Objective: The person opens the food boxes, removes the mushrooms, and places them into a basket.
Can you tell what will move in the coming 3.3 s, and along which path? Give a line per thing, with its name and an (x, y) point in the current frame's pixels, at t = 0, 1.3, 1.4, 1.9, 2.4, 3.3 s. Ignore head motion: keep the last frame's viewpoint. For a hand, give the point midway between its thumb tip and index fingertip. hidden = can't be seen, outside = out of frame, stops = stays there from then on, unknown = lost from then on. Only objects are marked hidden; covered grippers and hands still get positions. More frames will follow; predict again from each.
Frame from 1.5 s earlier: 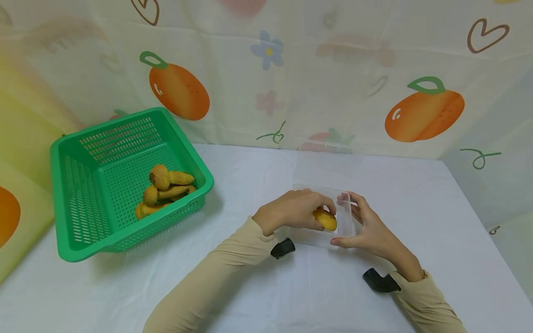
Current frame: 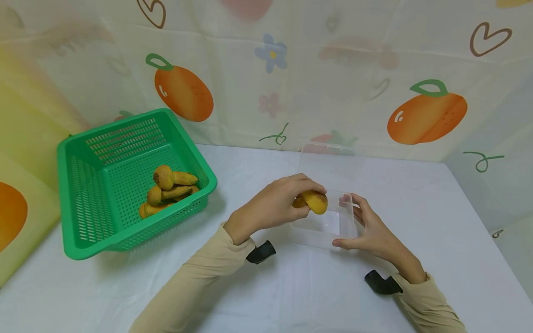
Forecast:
yellow-brown mushroom: (311, 201) (245, 190) (238, 187) (200, 170) (181, 169) (172, 171)
left hand: (310, 200) (246, 189) (240, 184) (201, 168) (181, 168) (165, 167)

